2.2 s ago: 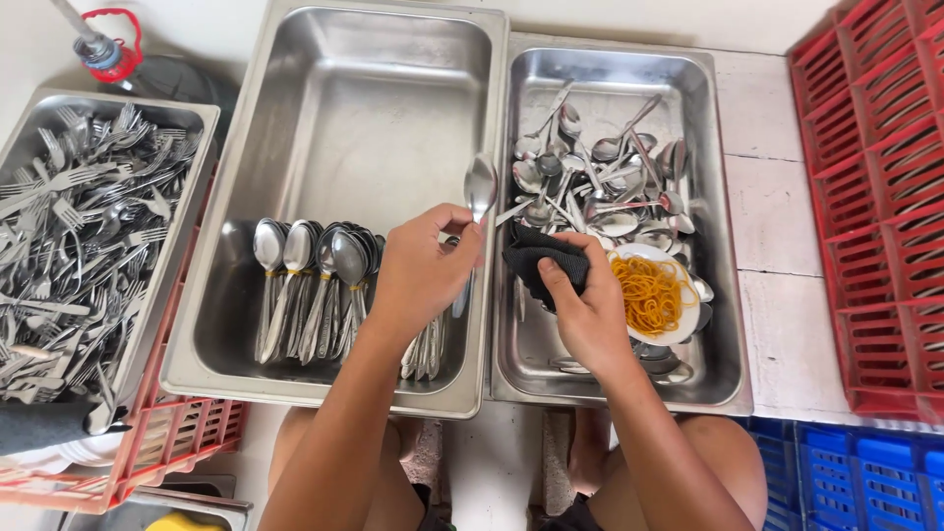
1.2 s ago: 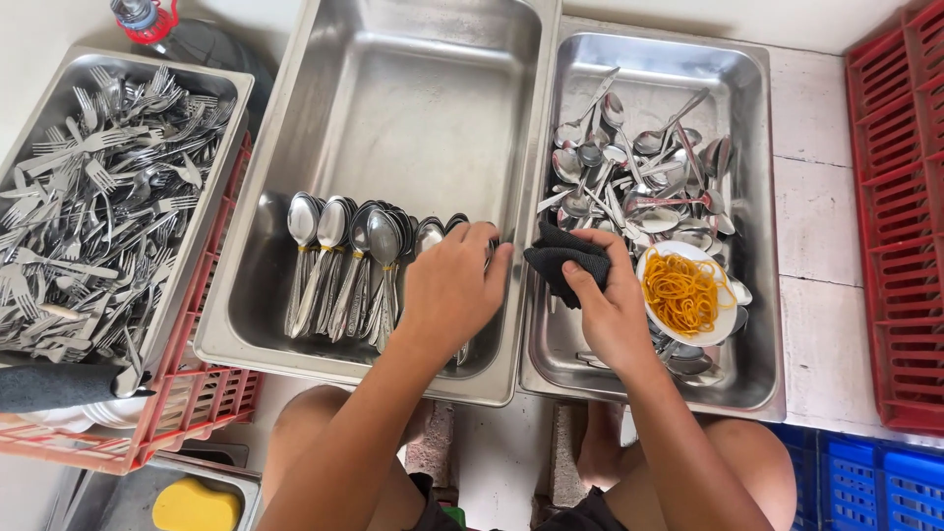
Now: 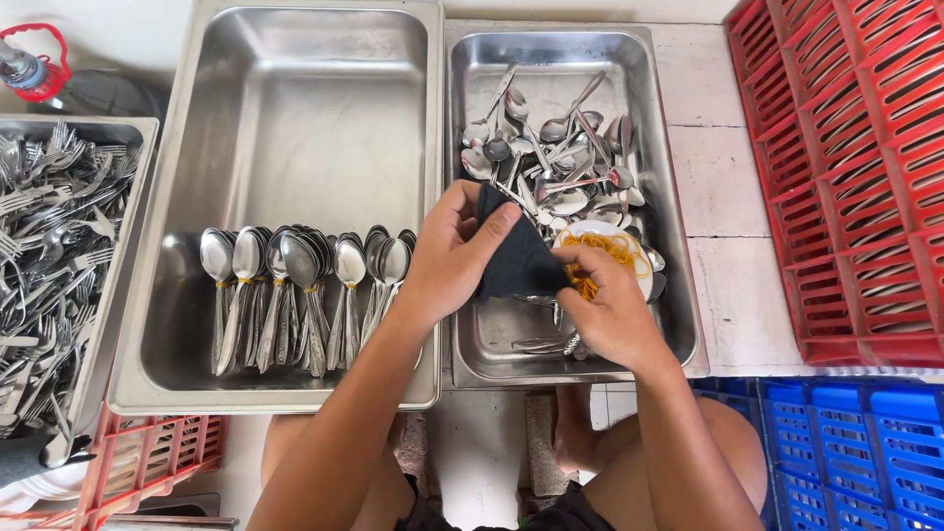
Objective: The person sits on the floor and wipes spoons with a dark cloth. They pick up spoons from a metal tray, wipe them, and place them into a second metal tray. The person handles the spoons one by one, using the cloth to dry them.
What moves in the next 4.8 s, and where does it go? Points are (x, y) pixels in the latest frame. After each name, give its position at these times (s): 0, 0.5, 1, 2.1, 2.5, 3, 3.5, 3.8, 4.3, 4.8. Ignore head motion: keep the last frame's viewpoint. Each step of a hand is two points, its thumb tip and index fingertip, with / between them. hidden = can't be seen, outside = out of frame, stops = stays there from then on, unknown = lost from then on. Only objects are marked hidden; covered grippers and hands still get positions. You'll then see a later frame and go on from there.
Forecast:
dark cloth: (516, 254) (534, 275) (546, 256) (586, 253) (587, 238) (616, 224) (580, 239) (587, 251) (554, 281) (539, 276)
metal spoon: hidden hidden hidden hidden hidden (499, 245) (578, 219) (596, 235) (562, 268) (544, 233)
left hand: (518, 210)/(506, 218) (541, 219)/(532, 221) (527, 227)/(547, 215) (520, 262)/(511, 246) (520, 273)/(507, 272) (477, 256)/(470, 282) (537, 279)/(544, 284) (547, 281)/(554, 284) (566, 245)/(578, 242) (554, 227)/(561, 228)
right hand: (571, 289)/(548, 260) (544, 277)/(534, 270) (552, 283)/(562, 226) (586, 262)/(596, 237) (587, 249)/(600, 222) (646, 216)/(638, 201) (593, 230)/(579, 220) (612, 235)/(599, 236) (569, 261)/(556, 246) (550, 257)/(534, 270)

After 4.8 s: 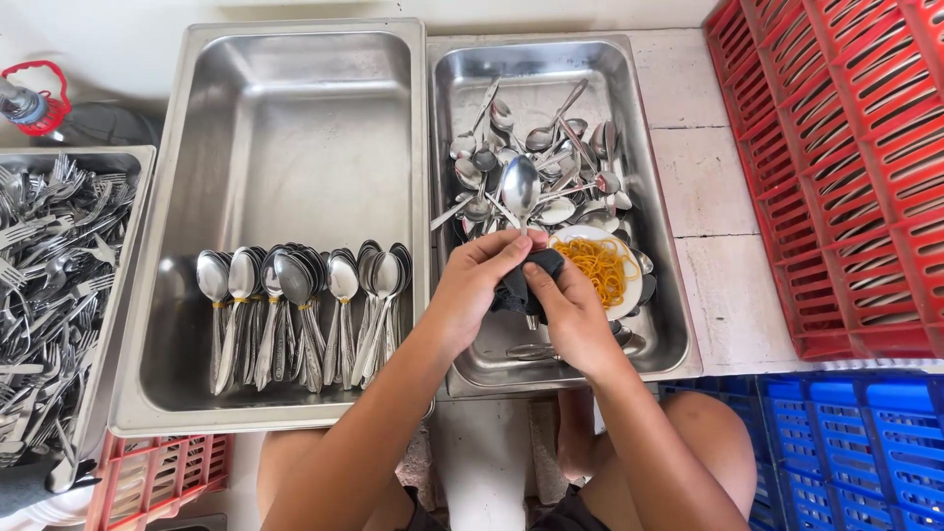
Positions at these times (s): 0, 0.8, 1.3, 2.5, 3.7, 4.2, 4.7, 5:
dark cloth: (524, 282) (578, 218) (562, 231) (602, 217) (586, 222) (564, 285) (613, 226) (578, 238)
metal spoon: (525, 240) (518, 248) (530, 270) (543, 269) (548, 277) (525, 305) (544, 269) (532, 251)
left hand: (533, 234)/(541, 234) (518, 259)/(532, 255) (533, 278)/(552, 279) (540, 276)/(556, 276) (541, 279)/(552, 279) (521, 302)/(515, 320) (548, 270)/(554, 278) (533, 255)/(542, 252)
right hand: (534, 263)/(519, 277) (587, 238)/(587, 204) (571, 251)/(562, 220) (601, 220)/(607, 195) (590, 211)/(580, 237) (543, 302)/(533, 278) (630, 213)/(600, 211) (602, 218)/(560, 208)

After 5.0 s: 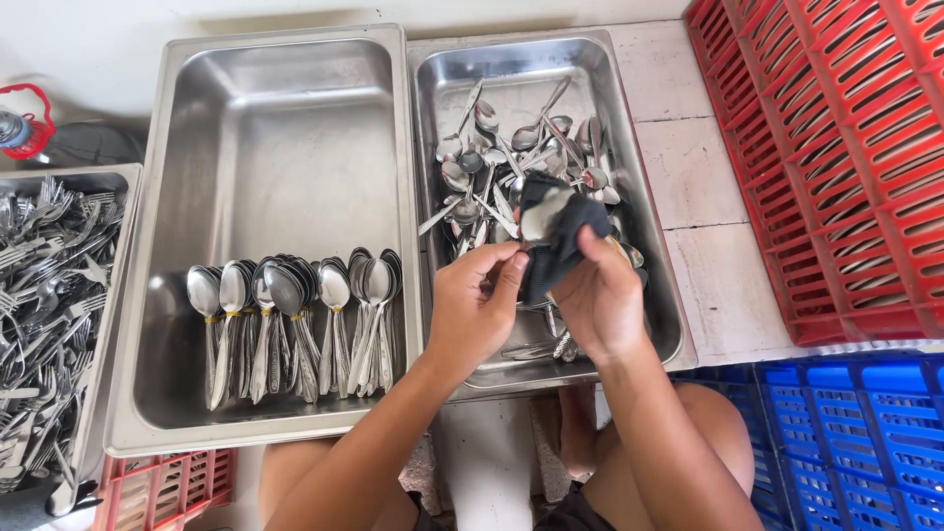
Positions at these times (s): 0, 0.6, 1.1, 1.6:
dark cloth: (562, 236) (551, 246) (591, 218) (555, 241)
metal spoon: (518, 251) (520, 251) (560, 232) (542, 220)
left hand: (519, 255)/(528, 252) (517, 256)/(531, 264) (537, 274)/(546, 274) (519, 259)/(522, 255)
right hand: (584, 215)/(543, 207) (538, 245)/(536, 259) (571, 203)/(561, 229) (540, 239)/(542, 256)

